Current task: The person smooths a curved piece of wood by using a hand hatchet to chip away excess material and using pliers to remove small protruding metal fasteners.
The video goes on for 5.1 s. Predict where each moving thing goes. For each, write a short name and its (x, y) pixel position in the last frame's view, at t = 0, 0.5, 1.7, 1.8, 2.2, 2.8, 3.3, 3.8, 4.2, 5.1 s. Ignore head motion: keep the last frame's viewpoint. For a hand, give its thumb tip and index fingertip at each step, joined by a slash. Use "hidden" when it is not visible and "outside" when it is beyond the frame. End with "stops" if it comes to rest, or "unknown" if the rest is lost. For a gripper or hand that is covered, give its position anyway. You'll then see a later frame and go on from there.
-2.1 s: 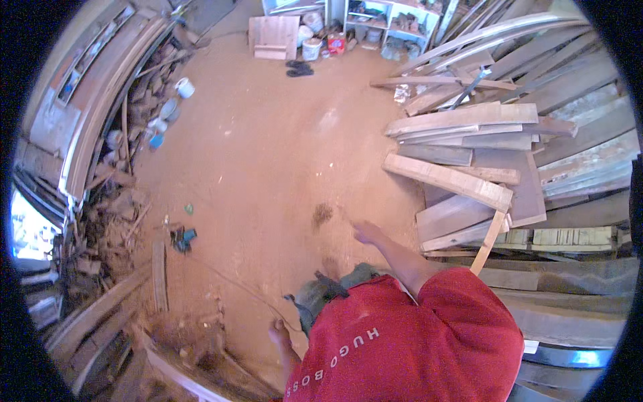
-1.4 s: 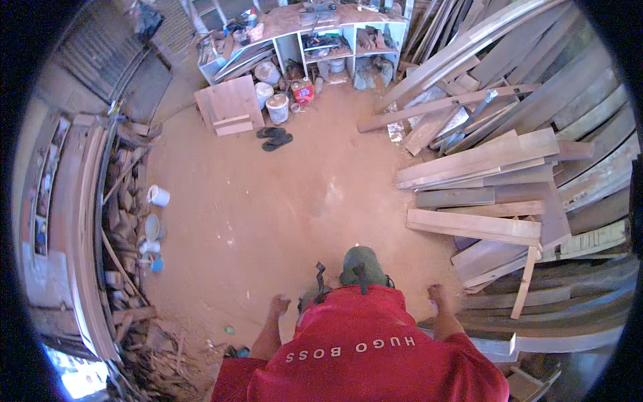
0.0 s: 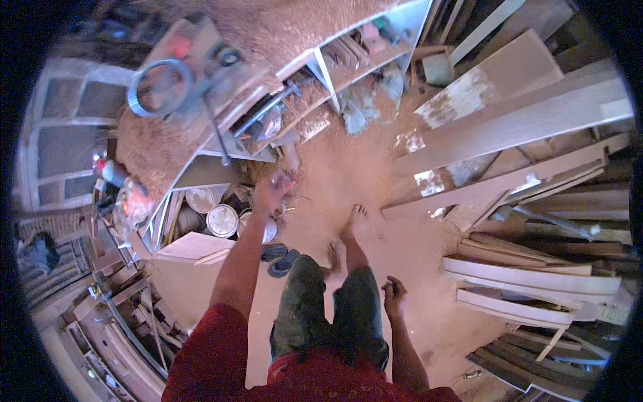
hand hatchet: hidden hidden hidden hidden (251, 126) (246, 126) (276, 180) (355, 242) (357, 260) (356, 282)
wooden-handled chisel: hidden hidden hidden hidden hidden hidden hidden hidden (247, 97) (309, 214)
left hand: (285, 184)/(278, 177) (233, 118)/(228, 118) (244, 145)/(250, 125) (249, 146)/(253, 125) (250, 134)/(244, 131) (238, 125)/(231, 125) (254, 188)/(253, 189) (273, 137)/(271, 131) (249, 98)/(241, 96) (306, 214)/(309, 202)
right hand: (389, 283)/(389, 277) (329, 233)/(332, 230) (320, 233)/(322, 232) (322, 235)/(325, 233) (320, 236)/(322, 234) (316, 205)/(317, 200) (296, 204)/(300, 183) (347, 248)/(355, 244) (349, 264)/(358, 261) (347, 281)/(357, 280)

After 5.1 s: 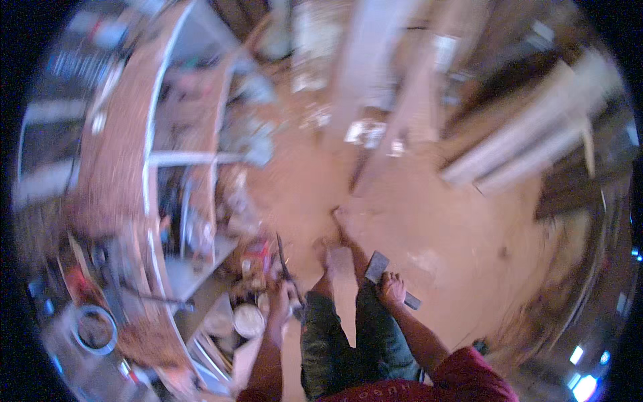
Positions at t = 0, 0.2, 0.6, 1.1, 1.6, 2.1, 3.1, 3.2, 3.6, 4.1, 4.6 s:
hand hatchet: (386, 278) (429, 323) (448, 356) (490, 354) (547, 316) (577, 287) (615, 218) (615, 214) stops
wooden-handled chisel: (288, 276) (395, 338) (581, 274) (504, 257) (588, 233) (586, 225) (622, 183) (618, 185) (616, 187) (613, 179) (619, 191)
left hand: (284, 280)/(279, 266) (362, 352)/(382, 316) (562, 278)/(570, 263) (496, 264)/(497, 251) (585, 236)/(586, 230) (583, 228)/(583, 221) (621, 185)/(620, 182) (616, 186)/(616, 183) (615, 184)/(616, 184) (611, 179)/(611, 181) (619, 199)/(619, 197)
right hand: (378, 284)/(385, 276) (413, 321)/(421, 318) (434, 353)/(433, 352) (477, 350)/(472, 353) (537, 324)/(536, 320) (571, 285)/(566, 288) (610, 218)/(608, 218) (611, 212)/(609, 212) (609, 222)/(609, 223) (598, 261)/(598, 261) (607, 258)/(606, 260)

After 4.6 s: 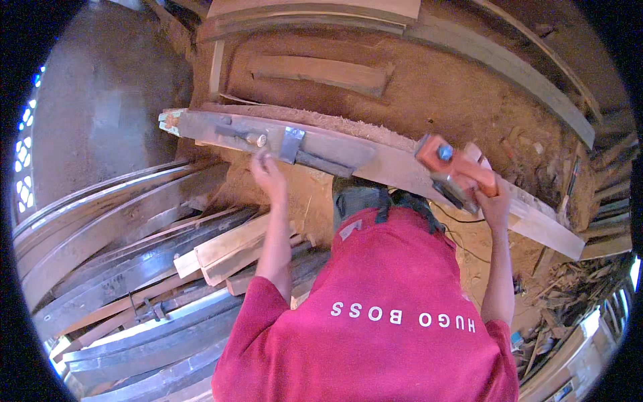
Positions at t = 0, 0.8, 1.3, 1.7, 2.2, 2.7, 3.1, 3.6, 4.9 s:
orange electric planer: (455, 173) (486, 166) (508, 176) (512, 185) (513, 190) (524, 203) (526, 205) (525, 206) (448, 183)
left hand: (268, 155)/(264, 148) (446, 154)/(462, 150) (450, 157)/(461, 146) (453, 163)/(462, 143) (457, 170)/(468, 146) unknown
right hand: (475, 190)/(485, 174) (549, 191)/(536, 162) (545, 215)/(556, 176) (541, 223)/(558, 182) (551, 208)/(537, 184) (543, 216)/(541, 183) (543, 227)/(555, 189) (540, 213)/(548, 179) (468, 196)/(467, 184)

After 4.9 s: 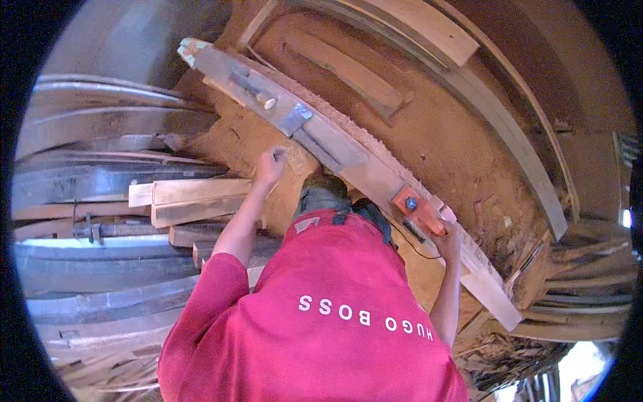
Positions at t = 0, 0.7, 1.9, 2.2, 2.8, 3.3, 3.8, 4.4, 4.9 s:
hand hatchet: (307, 135) (307, 135) (270, 73) (263, 70) (235, 58) (171, 48) (181, 47) (200, 43) (313, 117)
wooden-handled chisel: (254, 91) (254, 86) (204, 67) (209, 69) (209, 71) (208, 69) (213, 69) (209, 69) (217, 74)
orange electric planer: (422, 214) (406, 208) stops
left hand: (284, 155)/(284, 152) (265, 99)/(274, 88) (217, 60)/(212, 63) (225, 62)/(219, 66) (224, 65)/(221, 67) (224, 65)/(219, 66) (223, 66)/(219, 66) (223, 69)/(220, 69) (223, 58)/(220, 61)
right hand: (433, 233)/(437, 222) (366, 166)/(377, 155) (258, 92)/(270, 84) (252, 91)/(266, 82) (228, 79)/(242, 69) (181, 51)/(189, 39) (184, 52)/(192, 38) (208, 59)/(220, 48) (311, 130)/(320, 117)

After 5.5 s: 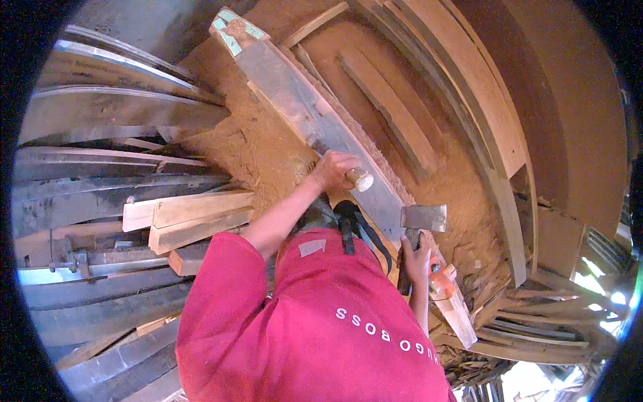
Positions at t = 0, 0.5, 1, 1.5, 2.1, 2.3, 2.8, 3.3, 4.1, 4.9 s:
hand hatchet: (417, 229) (416, 241) (402, 219) (430, 256) (393, 231) (389, 232) (383, 230) (384, 232) (392, 218) (378, 163)
wooden-handled chisel: (343, 167) (336, 162) (336, 157) (339, 159) (350, 180) (350, 183) (288, 134) (260, 114) (288, 114) (301, 114)
left hand: (356, 180)/(358, 166) (351, 170)/(346, 158) (355, 167)/(349, 151) (354, 173)/(347, 158) (360, 187)/(363, 180) (353, 191)/(356, 184) (311, 139)/(308, 126) (268, 106)/(265, 96) (305, 111)/(299, 111) (316, 113)/(310, 110)
right hand: (404, 237)/(409, 239) (399, 252)/(403, 255) (373, 220)/(382, 218) (379, 222)/(379, 225) (381, 234)/(384, 239) (377, 235)/(380, 240) (375, 234)/(380, 236) (374, 234)/(382, 237) (379, 225)/(384, 227) (366, 184)/(377, 179)

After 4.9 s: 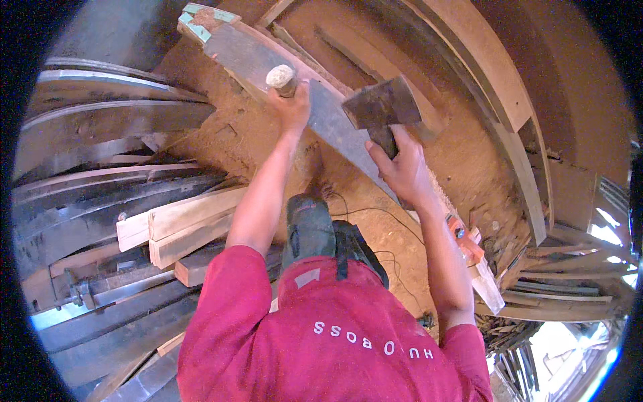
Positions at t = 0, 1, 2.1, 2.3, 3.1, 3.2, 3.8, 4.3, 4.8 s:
hand hatchet: (383, 119) hidden (335, 50) (382, 127) (376, 186) (376, 184) (388, 177) (407, 216) (413, 225)
wooden-handled chisel: (284, 83) (279, 81) (282, 81) (277, 78) (241, 111) (245, 108) (269, 84) (367, 162) (367, 149)
left hand: (301, 79)/(295, 77) (292, 81)/(282, 78) (295, 80)/(290, 82) (287, 74)/(285, 82) (249, 83)/(240, 89) (252, 85)/(244, 93) (284, 85)/(268, 80) (378, 181)/(380, 168) (374, 159)/(372, 146)
right hand: (373, 144)/(385, 137) (272, 38)/(293, 14) (338, 98)/(350, 73) (375, 151)/(385, 136) (369, 197)/(383, 189) (374, 194)/(386, 185) (380, 187)/(392, 179) (385, 217)/(391, 221) (393, 225)/(398, 229)

